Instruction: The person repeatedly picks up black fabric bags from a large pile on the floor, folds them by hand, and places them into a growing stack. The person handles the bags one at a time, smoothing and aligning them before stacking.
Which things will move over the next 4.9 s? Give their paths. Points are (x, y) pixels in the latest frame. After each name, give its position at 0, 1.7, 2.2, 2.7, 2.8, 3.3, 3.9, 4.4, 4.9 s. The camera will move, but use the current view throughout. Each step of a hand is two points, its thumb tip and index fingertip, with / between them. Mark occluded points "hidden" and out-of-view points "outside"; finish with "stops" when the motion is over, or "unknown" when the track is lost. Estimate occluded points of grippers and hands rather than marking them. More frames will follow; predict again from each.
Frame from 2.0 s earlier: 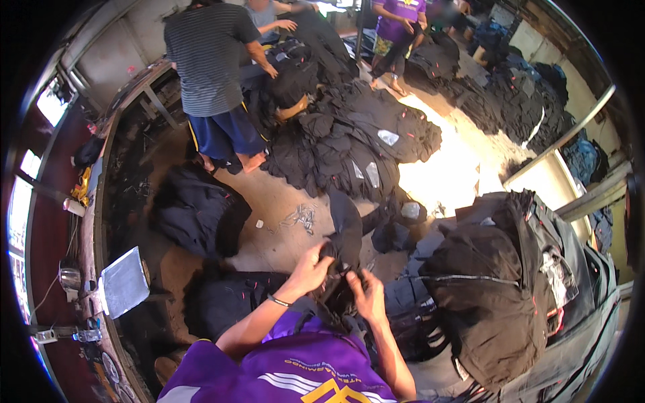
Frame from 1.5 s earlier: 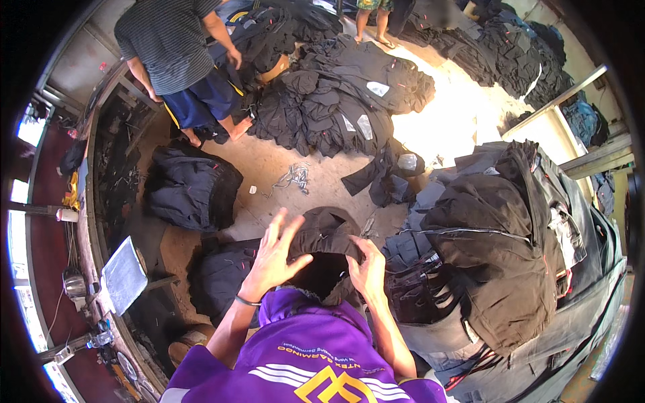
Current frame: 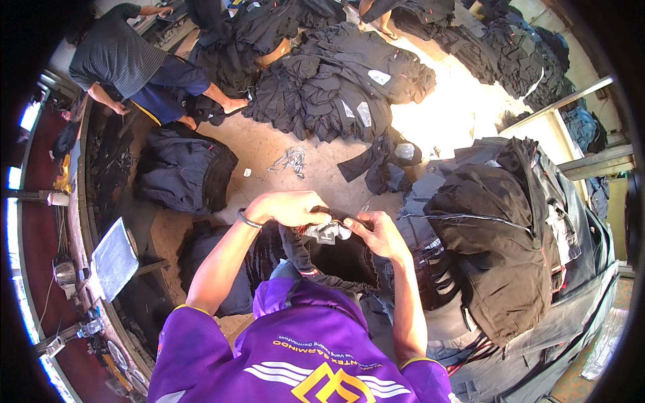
black trousers: (333, 250) (333, 164) (338, 241) (198, 255) (177, 269) (248, 250) stops
left hand: (324, 225)/(320, 224) (280, 210)/(283, 207) (325, 246)/(324, 229) (161, 280)/(148, 267) (146, 299)/(137, 291) (282, 280)/(275, 275) (270, 312)/(266, 311) (261, 325)/(259, 325) (263, 316)/(261, 316)
right hand: (345, 223)/(354, 230) (361, 216)/(359, 213) (362, 226)/(358, 217) (369, 246)/(371, 236) (366, 254)/(367, 245) (359, 267)/(361, 258) (466, 267)/(469, 255) (457, 263)/(462, 253) (453, 261)/(453, 257)

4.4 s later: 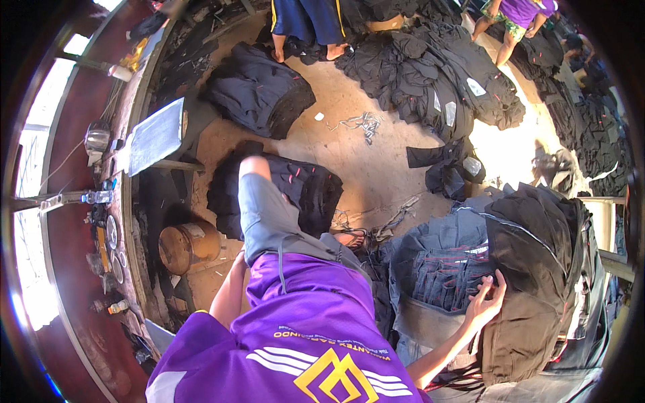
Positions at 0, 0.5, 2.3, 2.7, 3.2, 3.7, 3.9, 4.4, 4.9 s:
black trousers: (529, 282) (529, 282) (590, 242) (454, 176) (423, 150) (420, 146) (400, 160) (466, 105) (370, 161)
left hand: (270, 258)/(267, 258) (276, 251)/(274, 251) (488, 120)/(500, 120) (409, 166)/(410, 165) (405, 157)/(399, 148) (383, 137)/(387, 135) (333, 134)/(341, 127) (400, 41)/(411, 38) (331, 120)/(332, 122)
right hand: (491, 277)/(498, 271) (488, 273)/(489, 270) (504, 214)/(516, 200) (387, 179)/(409, 155) (431, 153)/(439, 150) (422, 196)/(425, 186) (414, 212)/(414, 203) (536, 165)/(541, 158) (408, 206)/(405, 210)

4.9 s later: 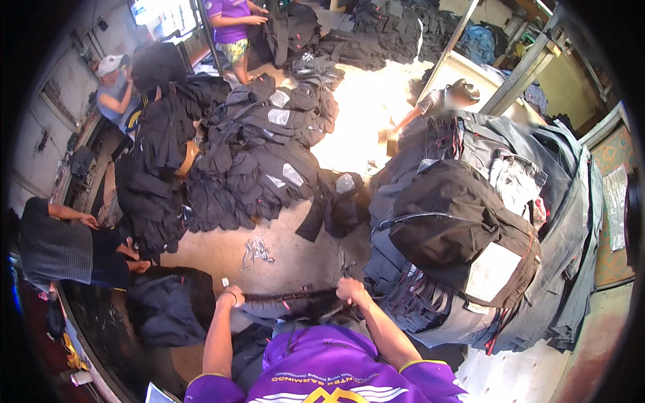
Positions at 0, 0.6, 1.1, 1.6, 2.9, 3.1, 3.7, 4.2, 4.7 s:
black trousers: (290, 304) (296, 249) (300, 244) (272, 171) (363, 326) (426, 377) (468, 392) (425, 359) (425, 359)
left hand: (238, 299)/(240, 296) (241, 254)/(241, 247) (237, 245)/(236, 239) (179, 212)/(180, 189) (380, 299)/(371, 298) (467, 358)/(455, 352) (473, 380)/(479, 380) (349, 316)/(346, 310) (292, 324)/(292, 325)
right hand: (343, 291)/(345, 293) (346, 250)/(353, 249) (358, 234)/(361, 232) (371, 176)/(369, 162) (394, 354)/(398, 335) outside/(464, 389) outside (385, 375)/(388, 372) (509, 274)/(522, 280)

